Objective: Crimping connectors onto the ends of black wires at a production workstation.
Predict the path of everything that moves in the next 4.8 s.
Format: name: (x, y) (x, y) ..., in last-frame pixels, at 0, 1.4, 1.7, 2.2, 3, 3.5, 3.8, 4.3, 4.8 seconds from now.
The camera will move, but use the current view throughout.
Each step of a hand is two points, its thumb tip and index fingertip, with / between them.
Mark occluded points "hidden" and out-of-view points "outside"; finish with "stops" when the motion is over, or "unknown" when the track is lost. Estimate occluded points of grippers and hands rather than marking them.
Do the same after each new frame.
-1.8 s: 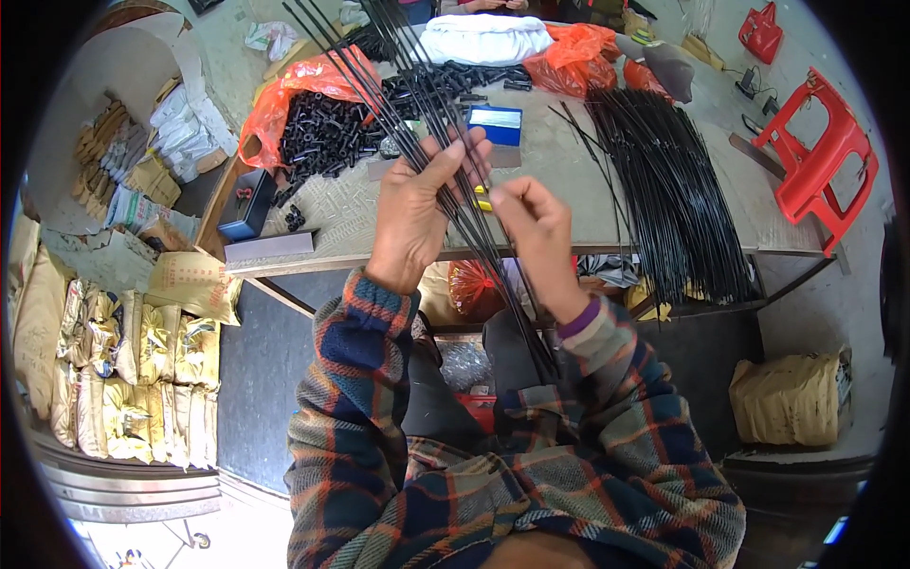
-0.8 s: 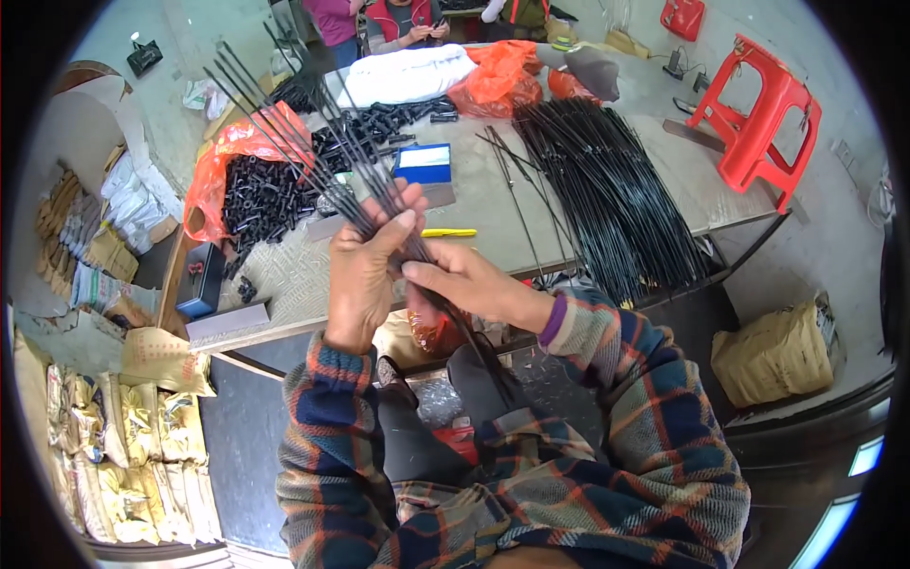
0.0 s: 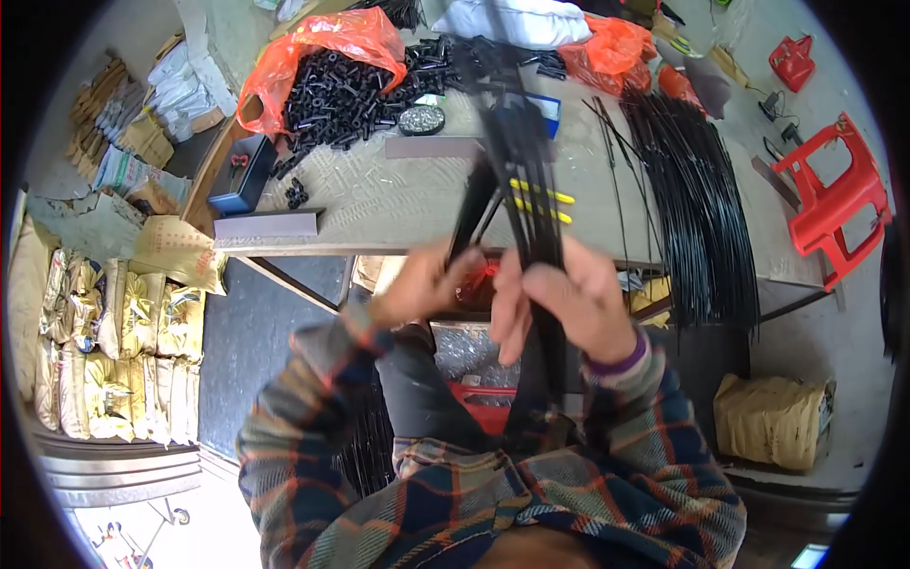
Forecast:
bundle of black ribs: (529, 235) (451, 218) (451, 221) (451, 219) (446, 221) (447, 223) (448, 227) stops
yellow-handled pliers: (535, 201) (545, 184) (533, 178) stops
left hand: (469, 250)/(482, 233) (462, 267)/(469, 197) (453, 268)/(466, 199) (462, 266)/(465, 195) (452, 244)/(459, 191) (461, 265)/(462, 197) (459, 257)/(462, 197) (435, 233)/(463, 192) (435, 237)/(463, 188)
right hand: (532, 273)/(500, 279) (555, 189)/(560, 176) (514, 102)/(515, 100) (539, 96)/(538, 96) (493, 133)/(475, 128) (486, 128)/(472, 126) (482, 132)/(473, 129) (477, 124)/(473, 119) (517, 95)/(518, 91)

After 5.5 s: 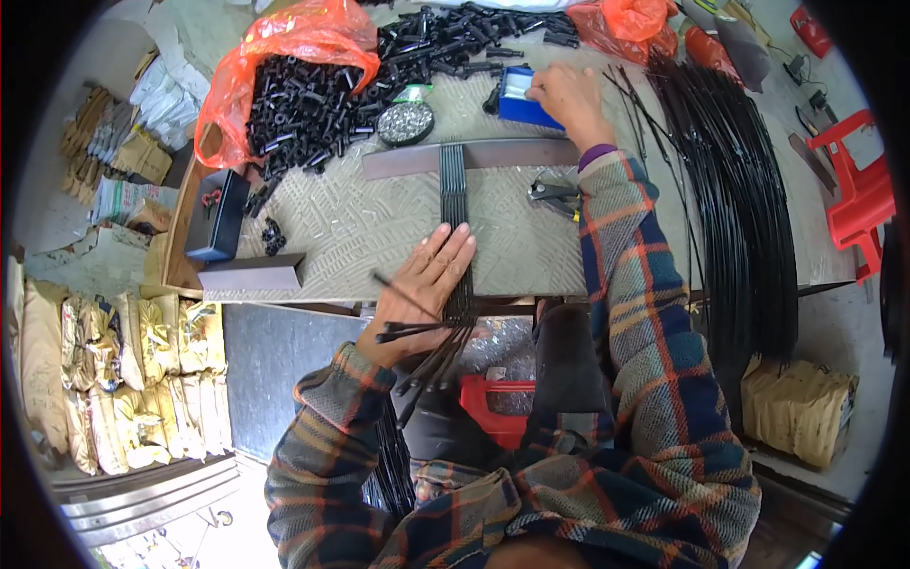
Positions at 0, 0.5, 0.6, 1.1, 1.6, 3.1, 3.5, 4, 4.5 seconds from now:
bundle of black ribs: (459, 277) (460, 278) (461, 280) (460, 279) hidden (459, 281) (460, 268) (456, 245) (450, 351)
thin silver wire: hidden (507, 65) (501, 77) (472, 137) (468, 140) (456, 142) hidden hidden hidden
thin silver wire: hidden hidden hidden hidden hidden hidden hidden (538, 73) (490, 271)
right hand: (535, 88)/(538, 85) (523, 81)/(523, 79) (493, 104)/(495, 100) (493, 129)/(486, 128) (490, 130)/(482, 128) (483, 131)/(484, 133) (539, 86)/(540, 89) (580, 95)/(565, 82) (539, 277)/(513, 274)

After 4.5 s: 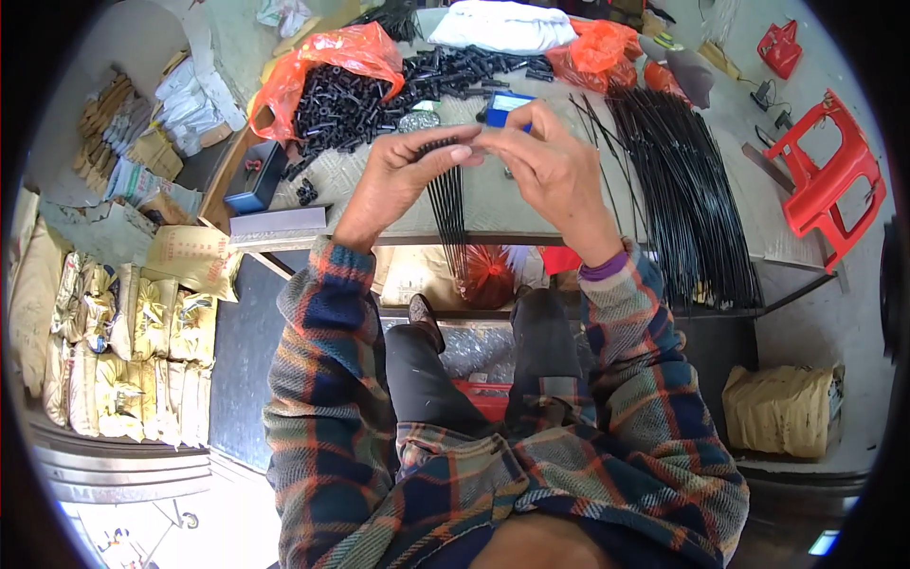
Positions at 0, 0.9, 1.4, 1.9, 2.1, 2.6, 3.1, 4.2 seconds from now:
bundle of black ribs: (448, 206) (446, 210) (442, 216) (454, 221) (497, 276) (435, 274) (481, 324) (448, 343)
thin silver wire: (473, 141) (464, 152) hidden hidden hidden hidden hidden (436, 291)
left hand: (462, 151)/(477, 129) (467, 183)/(466, 160) (459, 198)/(449, 174) (465, 251)/(477, 206) (485, 275)/(493, 240) (441, 314)/(436, 288) (495, 375)/(500, 364) (447, 303)/(461, 308)
right hand: (500, 150)/(484, 138) (482, 154)/(483, 144) (449, 180)/(442, 152) (499, 285)/(488, 279) (643, 419)/(632, 409) (505, 395)/(492, 380) (481, 377)/(475, 370) (478, 111)/(479, 112)

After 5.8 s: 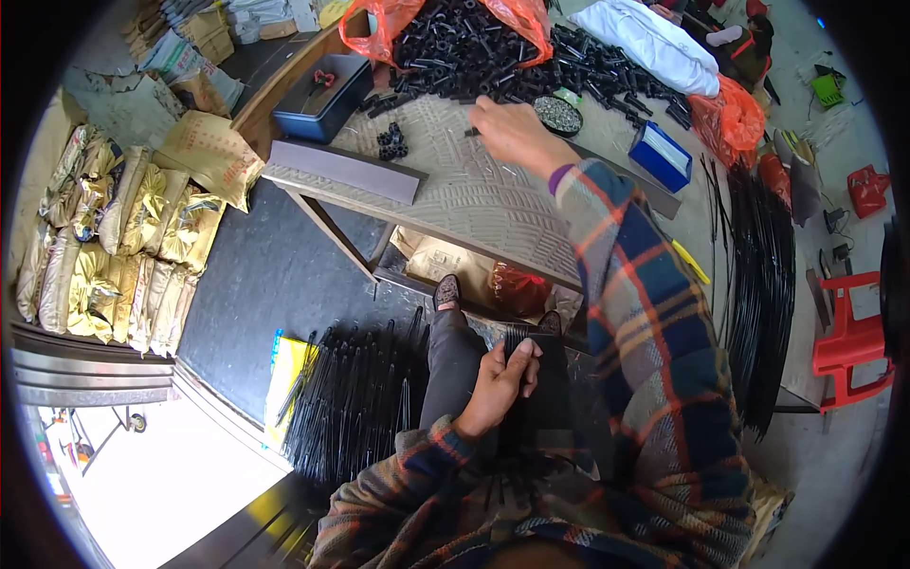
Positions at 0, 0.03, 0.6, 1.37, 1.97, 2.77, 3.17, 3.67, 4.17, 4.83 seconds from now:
bundle of black ribs: (518, 391) (519, 395) (538, 441) (553, 469) (555, 466) (555, 459) (546, 452) (547, 455) (550, 465) (553, 468)
thin silver wire: hidden hidden (554, 360) (580, 402) (581, 403) (582, 390) (566, 382) (552, 394) (549, 399) (549, 405)
thin silver wire: hidden hidden (556, 350) (582, 394) (585, 395) (586, 380) (570, 373) (560, 383) (559, 388) (560, 396)
short black plastic hub: hidden hidden (582, 321) (561, 381) (558, 379) (553, 385) (534, 370) (535, 383) (522, 387) (523, 393)
long black plastic runner: hidden hidden (620, 304) (592, 344) (577, 344) (576, 344) (609, 401) (581, 406) (582, 415) (584, 422)
left hand: (529, 342)/(536, 354) (530, 342)/(537, 353) (533, 362)/(547, 367) (551, 420)/(543, 389) (554, 420)/(542, 384) (557, 404)/(544, 381) (542, 401)/(532, 374) (535, 414)/(525, 384) (524, 414)/(511, 393) (527, 420)/(514, 403)
right hand: (488, 127)/(480, 117) (494, 134)/(485, 124) (588, 313)/(573, 300) (561, 365)/(557, 360) (544, 363)/(559, 354) (536, 367)/(562, 360) (594, 373)/(581, 363) (544, 417)/(537, 404) (545, 425)/(542, 409) (549, 431)/(546, 415)

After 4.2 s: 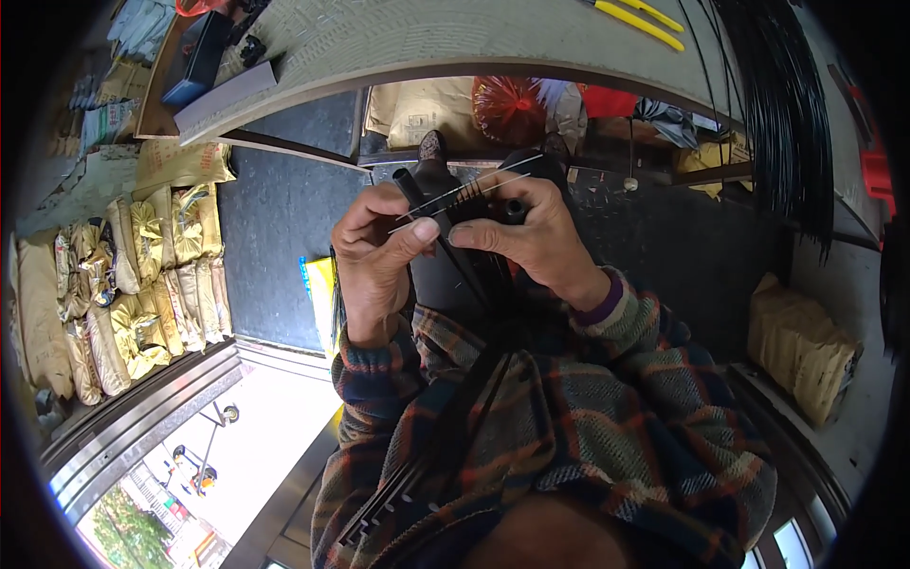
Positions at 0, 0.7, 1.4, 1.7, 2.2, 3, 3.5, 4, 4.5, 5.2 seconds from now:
bundle of black ribs: (491, 292) (498, 295) (493, 299) (490, 301) (484, 292) (481, 303) (481, 296) (479, 297) (464, 308) (450, 306)
thin silver wire: (471, 184) (476, 193) (468, 206) (472, 203) (468, 177) (478, 203) (457, 199) (439, 202) (432, 204) (410, 221)
short black plastic hub: (414, 195) (417, 202) (423, 208) (424, 205) (436, 183) (449, 202) (441, 197) (438, 199) (407, 222) (385, 238)
long black plastic runner: (513, 211) (524, 221) (518, 226) (520, 230) (550, 200) (422, 152) (416, 141) (400, 155) (374, 172) (344, 195)
left hand: (431, 229)/(404, 207) (437, 236)/(411, 218) (423, 238)/(427, 210) (414, 229)/(429, 211) (439, 216)/(432, 178) (448, 223)/(440, 217) (440, 216)/(429, 181) (432, 219)/(433, 191) (388, 240)/(403, 198) (368, 261)/(387, 206)
right hand: (453, 234)/(452, 215) (466, 242)/(464, 223) (450, 255)/(463, 222) (452, 252)/(460, 235) (562, 137)/(524, 133) (389, 174)/(390, 146) (405, 183)/(396, 122) (392, 206)/(376, 121) (425, 240)/(450, 175) (417, 253)/(415, 241)

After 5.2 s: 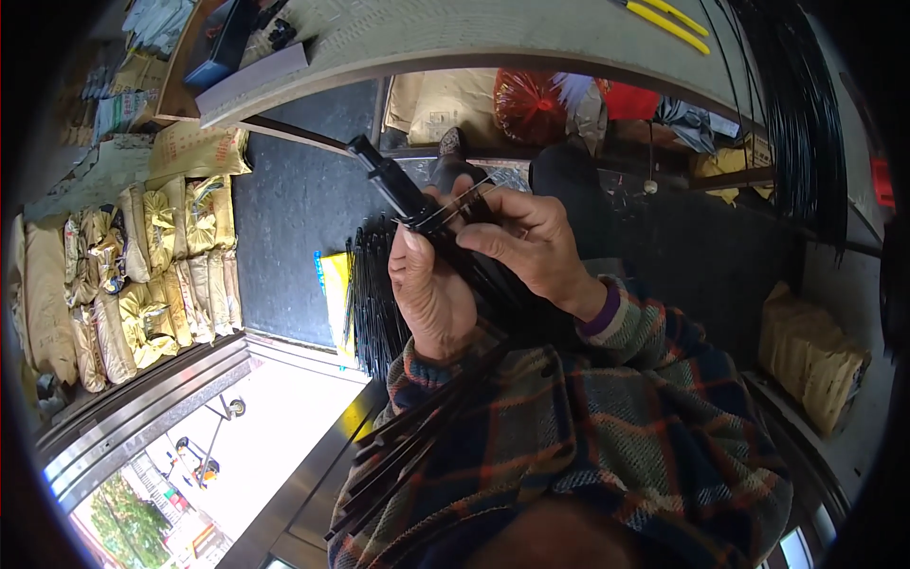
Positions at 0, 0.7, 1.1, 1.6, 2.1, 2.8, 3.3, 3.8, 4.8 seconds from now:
bundle of black ribs: (491, 292) (513, 303) (447, 282) (400, 310) (416, 312) (418, 310) (426, 319) (419, 323) (420, 343)
thin silver wire: (452, 203) (467, 229) (474, 214) (394, 250) (399, 266) (409, 276) (411, 280) (405, 291) (421, 321)
short black plastic hub: (425, 219) (448, 248) (418, 215) (360, 257) (368, 276) (374, 283) (381, 292) (378, 297) (389, 335)
long black plastic runner: (384, 174) (411, 194) (379, 171) (316, 235) (326, 264) (324, 274) (331, 288) (328, 291) (342, 334)
left hand: (407, 242)/(426, 188) (425, 254)/(459, 196) (424, 247)/(376, 189) (346, 278)/(343, 247) (368, 287)/(356, 251) (373, 302)/(357, 266) (362, 317)/(375, 267) (358, 317)/(373, 282) (377, 367)/(407, 301)
right hand: (459, 236)/(456, 224) (472, 258)/(450, 244) (435, 241)/(451, 220) (390, 277)/(400, 252) (392, 295)/(399, 269) (409, 301)/(428, 279) (411, 301)/(418, 278) (413, 310)/(419, 291) (421, 327)/(428, 293)

